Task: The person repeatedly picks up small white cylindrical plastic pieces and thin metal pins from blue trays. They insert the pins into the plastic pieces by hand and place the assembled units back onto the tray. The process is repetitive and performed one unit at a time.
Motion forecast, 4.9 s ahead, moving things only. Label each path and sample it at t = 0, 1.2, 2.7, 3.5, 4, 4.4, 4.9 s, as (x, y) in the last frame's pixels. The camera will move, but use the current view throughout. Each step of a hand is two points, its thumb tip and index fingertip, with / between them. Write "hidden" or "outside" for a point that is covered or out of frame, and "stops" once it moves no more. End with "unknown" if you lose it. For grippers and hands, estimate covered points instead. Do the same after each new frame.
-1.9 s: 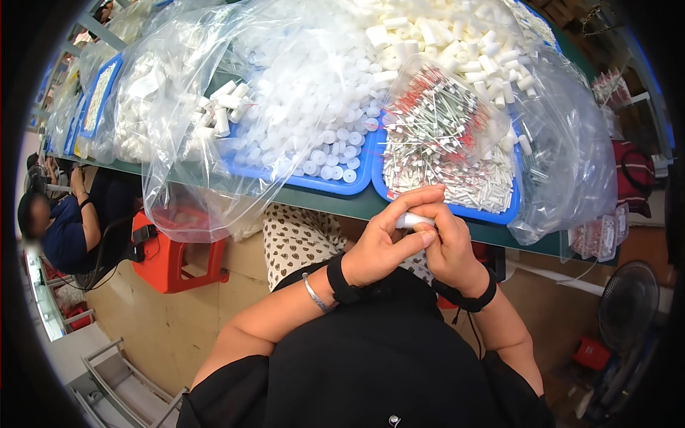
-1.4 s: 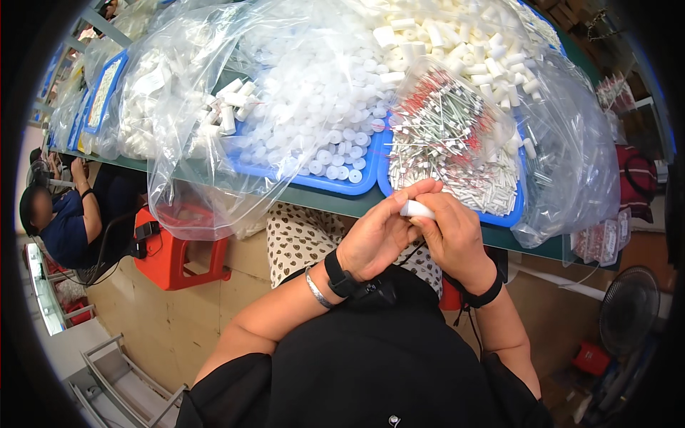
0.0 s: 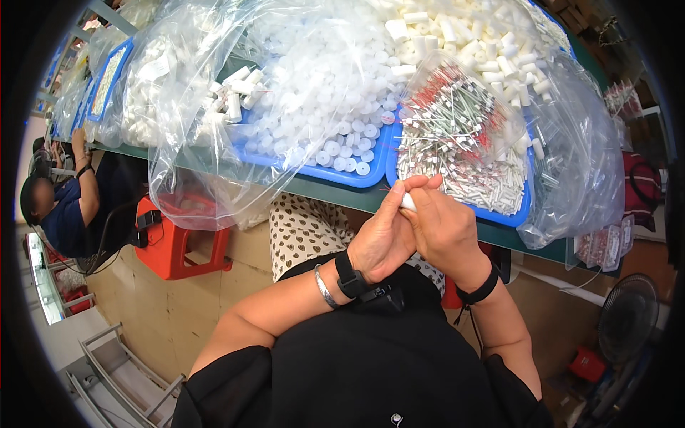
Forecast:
assembled white plastic unit: (408, 201) (410, 206) (338, 146) hidden hidden hidden hidden
left hand: (395, 179)/(430, 174) (399, 177)/(430, 176) (301, 123)/(352, 115) (435, 128)/(444, 128) (398, 145)/(411, 132) (343, 164)/(343, 152) (362, 153)/(356, 134)
right hand: (410, 211)/(415, 190) (414, 194)/(399, 212) (382, 228)/(406, 170) (508, 97)/(511, 88) (497, 163)/(505, 146) (438, 168)/(432, 159) (445, 155)/(443, 146)

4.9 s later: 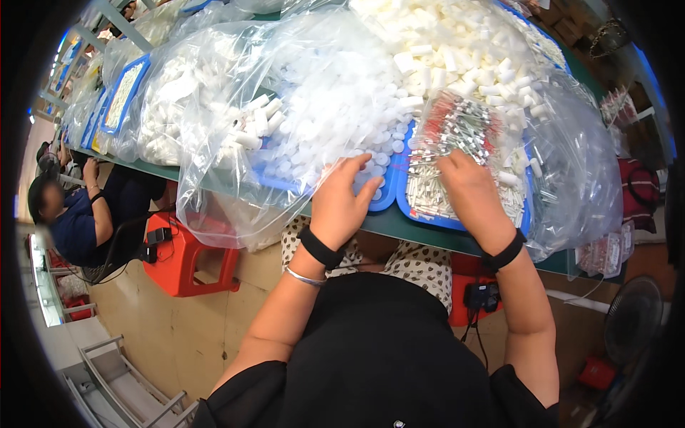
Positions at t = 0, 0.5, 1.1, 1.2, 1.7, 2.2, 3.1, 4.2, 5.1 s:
left hand: (373, 179)/(368, 162) (326, 138)/(341, 133) (372, 125)/(365, 113) (382, 130)/(379, 120) (348, 127)/(364, 125) (464, 250)/(460, 205) (466, 268)/(474, 228) (367, 170)/(365, 162) (403, 181)/(420, 178)
right hand: (449, 179)/(447, 171) (352, 260)/(354, 238) (350, 258)/(346, 242) (350, 256)/(345, 237) (359, 276)/(356, 239) (542, 158)/(513, 147) (514, 149)/(521, 141) (448, 168)/(448, 159) (449, 210)/(455, 205)

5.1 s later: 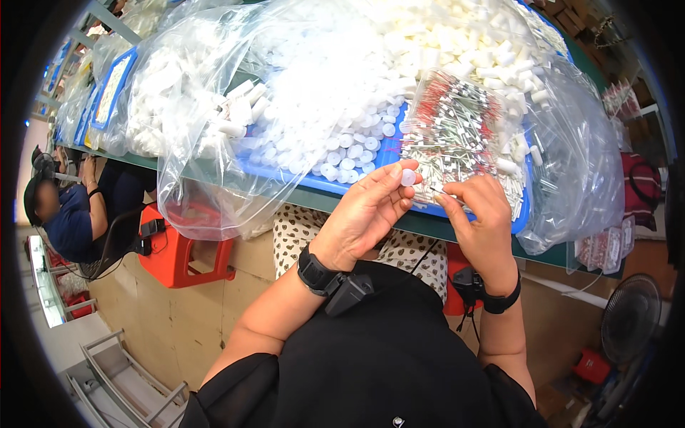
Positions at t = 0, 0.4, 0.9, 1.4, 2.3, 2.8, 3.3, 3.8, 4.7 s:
translucent round cap: (408, 178) (404, 174) (409, 181) (411, 183) (411, 182) (410, 183) (408, 186) (411, 185) (372, 161)
thin metal pin with white head: (439, 194) (438, 194) (440, 191) (441, 191) (437, 198) (438, 200) (436, 197) (431, 200) (386, 171)
left hand: (393, 168)/(412, 164) (390, 167)/(408, 162) (396, 172)/(412, 169) (399, 175)/(414, 171) (401, 178)/(411, 172) (400, 178)/(410, 172) (395, 177)/(412, 175) (401, 177)/(413, 171) (359, 158)/(376, 154)
right hand: (443, 199)/(450, 194) (446, 201)/(449, 193) (450, 197)/(453, 188) (452, 199)/(454, 190) (442, 207)/(450, 207) (445, 207)/(453, 204) (445, 206)/(448, 199) (441, 208)/(444, 202) (436, 179)/(431, 171)

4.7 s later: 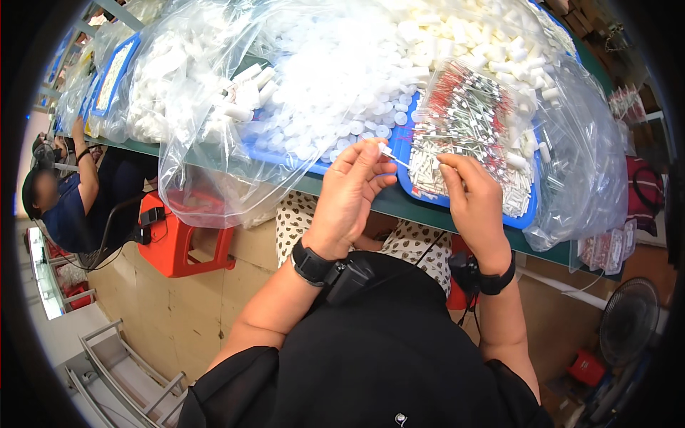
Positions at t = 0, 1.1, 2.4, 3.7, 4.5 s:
translucent round cap: (383, 149) (393, 154) (443, 188) (417, 188) (417, 189)
thin metal pin with white head: (397, 159) (406, 160) (454, 209) (449, 218) (454, 207)
small white sleeve: hidden (435, 177) (457, 213) hidden hidden
white plastic cylinder: hidden hidden (477, 180) (437, 205) (440, 201)
left hand: (370, 146)/(387, 143) (383, 151)/(396, 147) (436, 179)/(453, 175) (434, 194)/(434, 189) (435, 181)/(443, 192)
right hand: (447, 170)/(443, 162) (441, 180)/(447, 175) (492, 190)/(485, 173) (532, 187)/(529, 186) (471, 224)/(476, 199)

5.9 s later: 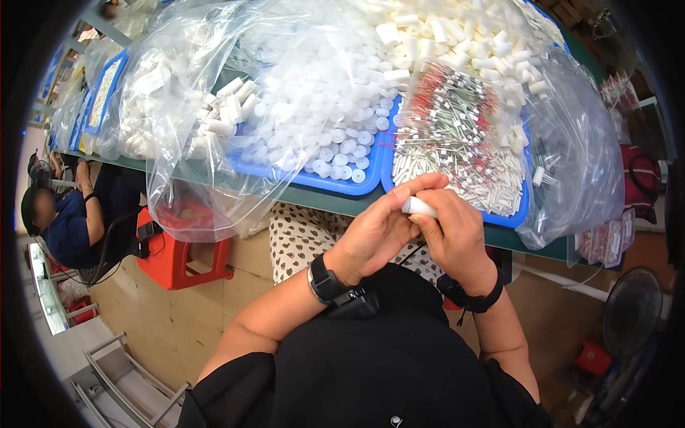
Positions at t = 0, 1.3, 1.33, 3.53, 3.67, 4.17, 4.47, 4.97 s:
translucent round cap: (408, 205) (394, 186) (394, 185) hidden hidden hidden hidden hidden
white plastic cylinder: (423, 209) (402, 199) (402, 199) hidden hidden hidden hidden hidden
translucent round cap: hidden hidden hidden (359, 171) (374, 179) (386, 184) (389, 186) (399, 193)
thin metal pin with white head: hidden hidden hidden (458, 164) (448, 175) (440, 188) (441, 194) (416, 203)
left hand: (404, 187)/(436, 176) (375, 170)/(408, 163) (374, 168)/(408, 160) (352, 157)/(360, 152) (362, 161)/(383, 163) (370, 167)/(391, 171) (375, 172)/(395, 172) (388, 180)/(404, 175)
right hand: (416, 215)/(421, 197) (411, 187)/(390, 201) (413, 184)/(389, 203) (453, 164)/(449, 158) (444, 177)/(438, 169) (431, 192)/(428, 182) (429, 198)/(428, 186) (419, 208)/(420, 199)

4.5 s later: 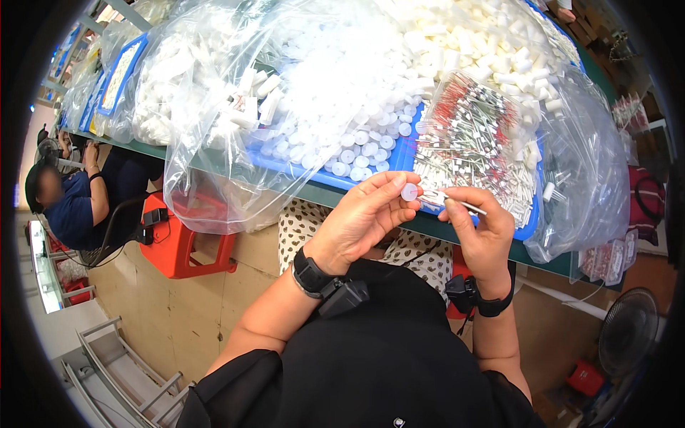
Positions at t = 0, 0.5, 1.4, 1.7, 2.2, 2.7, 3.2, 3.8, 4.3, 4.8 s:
translucent round cap: (409, 192) (419, 199) (414, 187) (393, 177) (396, 173) (403, 172) (419, 186) (426, 201) (424, 196) (442, 213)
thin metal pin with white head: (459, 202) (435, 210) (420, 193) (410, 189) (414, 185) (418, 182) (430, 195) (429, 208) (436, 217) (448, 235)
small white sleeve: hidden hidden hidden hidden (441, 194) (444, 195) (434, 197) (435, 208) (436, 217) (448, 235)
white plastic cylinder: hidden hidden hidden hidden hidden hidden hidden hidden (528, 154) (456, 215)
left hand: (397, 176)/(415, 178) (409, 185)/(424, 182) (400, 177)/(417, 176) (379, 168)/(396, 168) (384, 167)/(399, 161) (392, 165)/(407, 159) (406, 176)/(421, 169) (419, 191)/(432, 191) (415, 183)/(435, 190) (437, 205)/(452, 206)
right hand: (448, 206)/(447, 194) (437, 215)/(439, 206) (428, 200)/(426, 195) (442, 190)/(437, 181) (437, 198)/(440, 190) (448, 200)/(452, 195) (439, 203)/(440, 195) (433, 215)/(433, 210) (534, 165)/(533, 152) (463, 224)/(455, 212)

